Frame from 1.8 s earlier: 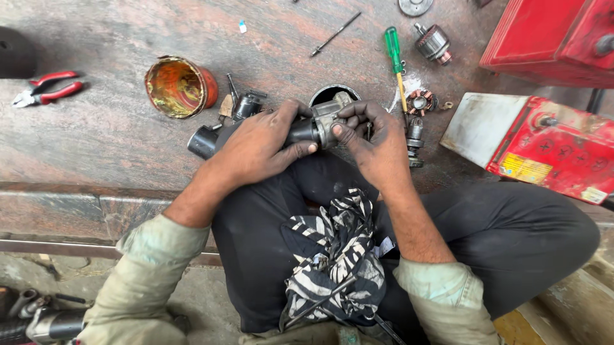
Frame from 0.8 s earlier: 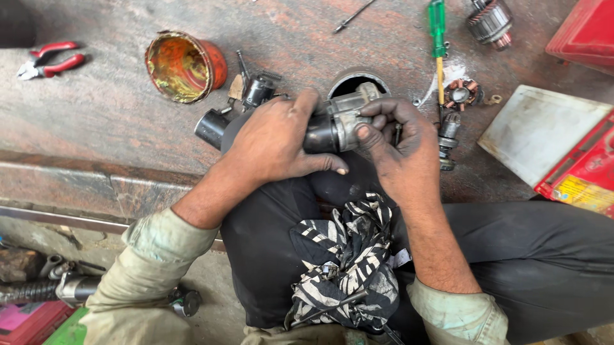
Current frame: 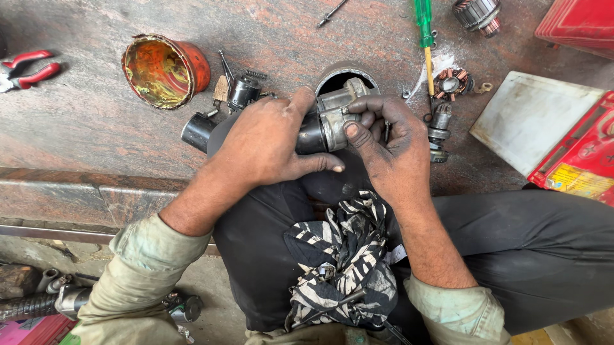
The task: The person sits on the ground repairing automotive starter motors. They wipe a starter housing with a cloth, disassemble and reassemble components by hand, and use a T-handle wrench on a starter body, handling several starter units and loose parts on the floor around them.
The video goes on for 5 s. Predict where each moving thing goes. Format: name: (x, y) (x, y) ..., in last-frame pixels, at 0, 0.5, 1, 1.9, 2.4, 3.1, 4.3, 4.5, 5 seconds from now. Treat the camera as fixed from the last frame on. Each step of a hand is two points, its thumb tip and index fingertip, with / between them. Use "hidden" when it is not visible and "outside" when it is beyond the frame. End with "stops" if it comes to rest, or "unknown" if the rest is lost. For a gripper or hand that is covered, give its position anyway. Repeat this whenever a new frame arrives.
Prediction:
starter motor with black solenoid: (332, 117) (332, 118) (332, 118) (342, 122) (340, 121) (343, 114) (348, 108) stops
left hand: (337, 170)/(305, 104) (338, 159)/(308, 98) (334, 157)/(312, 104) (338, 161)/(319, 106) (337, 155)/(320, 105) (341, 141)/(324, 91) (344, 136)/(324, 88) stops
right hand: (343, 127)/(351, 113) (345, 120)/(352, 107) (354, 118)/(354, 111) (359, 125)/(360, 111) (362, 122)/(366, 103) (373, 100)/(364, 90) (365, 97)/(363, 85) (371, 98)/(362, 84) (368, 94)/(365, 83)

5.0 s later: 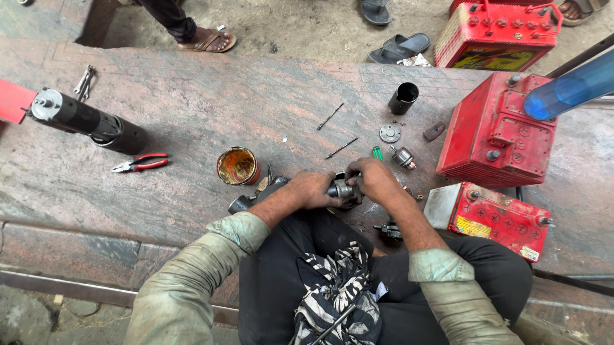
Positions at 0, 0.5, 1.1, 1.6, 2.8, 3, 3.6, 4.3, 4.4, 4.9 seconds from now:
left hand: (339, 205)/(328, 182) (337, 203)/(328, 181) (338, 198)/(328, 179) (338, 197)/(328, 179) (338, 209)/(328, 186) (338, 212)/(328, 186) (338, 215)/(327, 185) (338, 211)/(329, 183) (339, 210)/(327, 184) (343, 219)/(325, 194)
right hand: (352, 181)/(350, 176) (350, 181)/(350, 179) (350, 174)/(349, 173) (349, 177)/(350, 173) (355, 184)/(351, 179) (352, 183)/(350, 181) (352, 185)/(351, 176) (353, 185)/(353, 175) (353, 184)/(352, 175) (353, 198)/(354, 193)

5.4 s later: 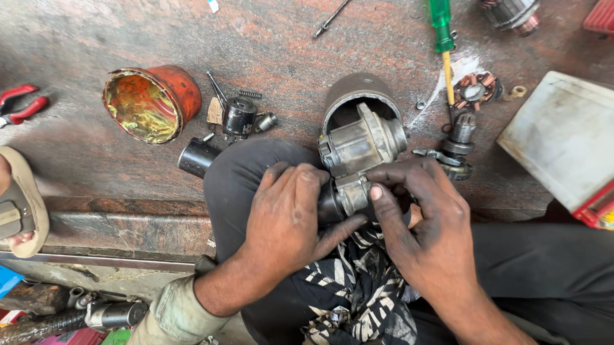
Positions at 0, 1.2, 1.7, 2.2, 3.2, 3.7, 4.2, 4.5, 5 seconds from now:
starter motor with black solenoid: (355, 161) (354, 158) (359, 168) (365, 162) (345, 153) (346, 155) (348, 147) stops
metal T-handle wrench: (350, 343) (350, 343) (350, 343) (350, 343) (350, 343) (350, 343) (350, 343) (362, 289) outside
left hand: (360, 221)/(323, 179) (354, 215)/(331, 170) (367, 217)/(343, 119) (378, 184)/(363, 126) (336, 176)/(327, 123) (339, 170)/(342, 125) (343, 162)/(349, 108) (344, 165)/(345, 114) (347, 164)/(346, 114)
right hand: (378, 191)/(377, 176) (373, 192)/(373, 175) (390, 180)/(380, 157) (398, 160)/(378, 138) (419, 114)/(396, 85) (396, 154)/(404, 135) (358, 330)/(364, 316) (370, 286)/(372, 274) outside

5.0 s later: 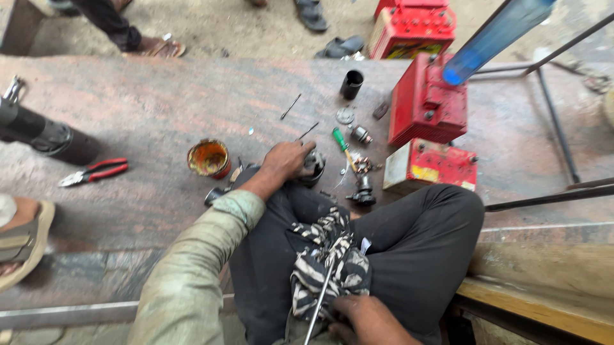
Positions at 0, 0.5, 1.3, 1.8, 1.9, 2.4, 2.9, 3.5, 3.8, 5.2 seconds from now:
metal T-handle wrench: (324, 296) (365, 142) (349, 142) (348, 140) (349, 141) (345, 139) (344, 136) (344, 133) (344, 132) (345, 248)
left hand: (312, 173)/(310, 146) (311, 173)/(308, 145) (314, 175)/(306, 146) (313, 177)/(305, 146) (312, 177)/(304, 147) (304, 168)/(296, 145) (301, 171)/(292, 143) (297, 170)/(288, 141) (297, 170)/(288, 137) (294, 168)/(295, 144)
right hand: (334, 329)/(332, 316) (393, 112)/(393, 102) (373, 126)/(375, 121) (372, 123)/(373, 118) (372, 123)/(374, 120) (372, 118)/(370, 121) (368, 116)/(365, 118) (369, 112)/(367, 113) (368, 114)/(367, 110) (341, 257)/(341, 266)

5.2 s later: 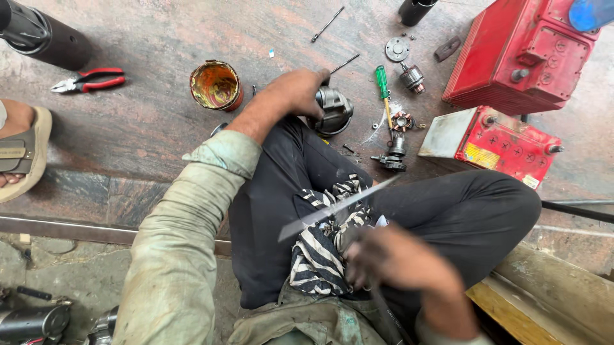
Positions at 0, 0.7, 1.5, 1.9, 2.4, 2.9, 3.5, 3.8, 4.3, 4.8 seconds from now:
starter motor with black solenoid: (330, 105) (325, 101) (328, 102) (328, 103) (328, 104) (326, 103) (327, 104) (327, 103) (320, 96) (321, 93)
metal T-handle wrench: (357, 240) (324, 267) stops
short dark bolt: (348, 149) (347, 127) (346, 94) (343, 98) (340, 100) (336, 101) (336, 102) (336, 101) (334, 96) (334, 91)
left hand: (316, 116)/(324, 83) (315, 108)/(311, 77) (319, 109)/(318, 81) (322, 111)/(320, 82) (321, 112)/(320, 82) (322, 113)/(320, 84) (321, 112)/(321, 83) (316, 112)/(320, 82) (316, 114)/(312, 80) (312, 112)/(306, 84)
right hand: (350, 248)/(348, 255) (334, 144)/(345, 140) (356, 91)/(358, 89) (348, 98)/(349, 95) (344, 100)/(346, 97) (340, 103)/(345, 102) (341, 107)/(344, 105) (339, 105)/(342, 103) (334, 104)/(338, 102) (332, 98)/(338, 97)

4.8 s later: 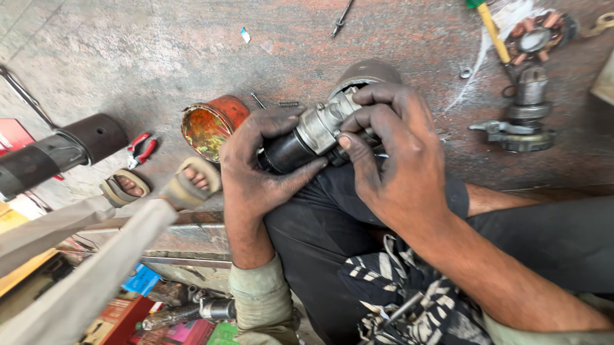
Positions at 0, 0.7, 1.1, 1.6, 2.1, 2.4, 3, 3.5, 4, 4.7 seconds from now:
starter motor with black solenoid: (321, 129) (316, 126) (312, 128) (322, 128) (330, 137) (335, 147) (365, 128) (364, 133) (366, 128) (368, 129)
left hand: (323, 161)/(290, 126) (308, 169)/(284, 128) (310, 167)/(285, 121) (323, 162)/(290, 123) (326, 165)/(305, 133) (334, 170)/(314, 143) (335, 132)/(332, 116) (342, 150)/(335, 138) (365, 139)/(340, 118) (374, 145)/(337, 120)
right hand: (343, 135)/(354, 129) (334, 139)/(348, 127) (332, 134)/(339, 125) (343, 135)/(355, 133) (352, 144)/(364, 138) (361, 156)/(366, 151) (396, 117)/(387, 98) (370, 113)/(395, 78) (392, 103)/(384, 73) (399, 100)/(377, 85)

